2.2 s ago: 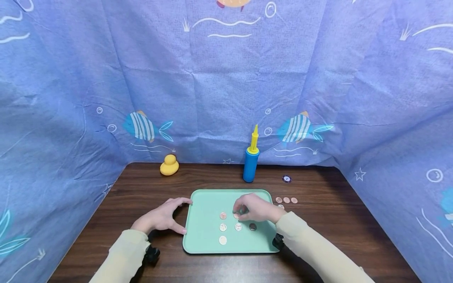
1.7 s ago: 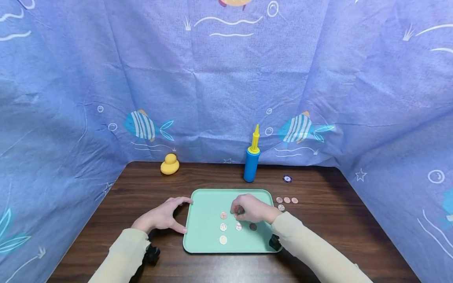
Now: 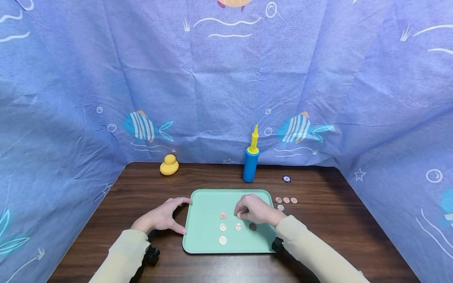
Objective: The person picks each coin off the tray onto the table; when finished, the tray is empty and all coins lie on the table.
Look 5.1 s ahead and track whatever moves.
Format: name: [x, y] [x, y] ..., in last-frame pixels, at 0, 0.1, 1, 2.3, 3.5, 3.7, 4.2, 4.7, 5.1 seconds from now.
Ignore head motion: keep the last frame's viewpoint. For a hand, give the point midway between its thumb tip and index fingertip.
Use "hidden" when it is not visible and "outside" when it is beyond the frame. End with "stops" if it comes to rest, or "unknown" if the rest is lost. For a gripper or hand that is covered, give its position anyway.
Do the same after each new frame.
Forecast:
copper coin: [239, 215] [240, 214] [253, 210] [288, 207] stops
right hand: [237, 217] [238, 217] [251, 212] [287, 208] [290, 211] [290, 210] [289, 211] [289, 210] [289, 206]

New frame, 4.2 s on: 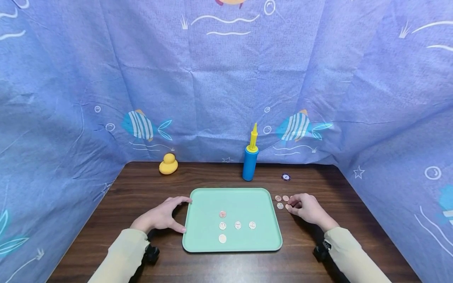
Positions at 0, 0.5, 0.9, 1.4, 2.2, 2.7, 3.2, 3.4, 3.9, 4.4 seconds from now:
right hand: [289, 209] [289, 209] [289, 204] [277, 200] [246, 206] [226, 214] [219, 217] stops

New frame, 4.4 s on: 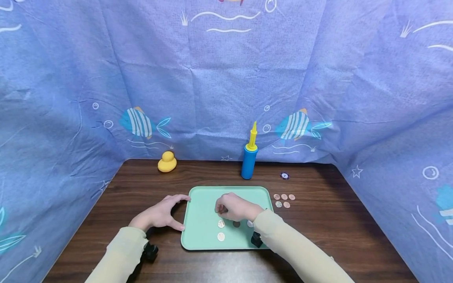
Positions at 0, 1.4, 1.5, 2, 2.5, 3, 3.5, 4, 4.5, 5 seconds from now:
copper coin: [220, 212] hidden hidden hidden [221, 211] [222, 212] [223, 212] [229, 212] [243, 208] [263, 203]
right hand: [218, 216] [219, 217] [219, 217] [219, 216] [218, 215] [218, 216] [219, 215] [226, 214] [241, 210] [262, 205]

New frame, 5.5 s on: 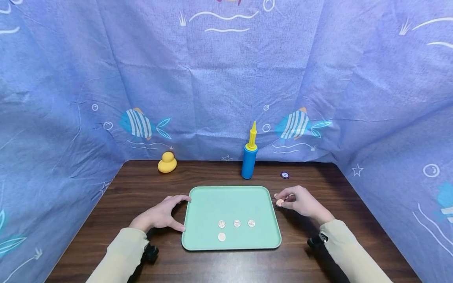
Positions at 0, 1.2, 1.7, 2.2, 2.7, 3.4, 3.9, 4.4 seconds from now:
copper coin: [280, 203] [297, 205] [296, 205] [296, 205] hidden hidden [296, 205] [296, 205]
right hand: [279, 203] [297, 206] [296, 207] [296, 206] [289, 202] [266, 207] [253, 222] [249, 226]

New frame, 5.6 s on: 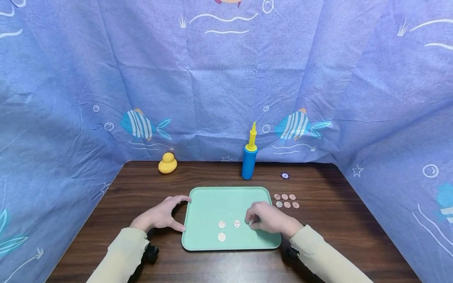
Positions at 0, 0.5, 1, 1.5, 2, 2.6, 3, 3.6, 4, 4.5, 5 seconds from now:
silver coin: [251, 223] [253, 221] [258, 217] [274, 210] [285, 211] [282, 215] [281, 215] [282, 213] [282, 212] [281, 212] hidden
right hand: [250, 228] [253, 225] [259, 217] [276, 211] [286, 213] [284, 216] [283, 217] [283, 215] [283, 215] [283, 215] [276, 208]

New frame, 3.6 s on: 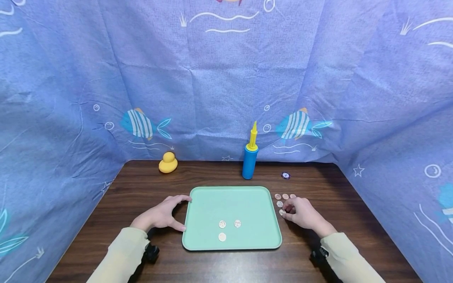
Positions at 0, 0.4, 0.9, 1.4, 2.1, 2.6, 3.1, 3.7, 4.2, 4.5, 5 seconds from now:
right hand: [284, 215] [284, 215] [284, 215] [277, 208] [248, 222] [238, 226] stops

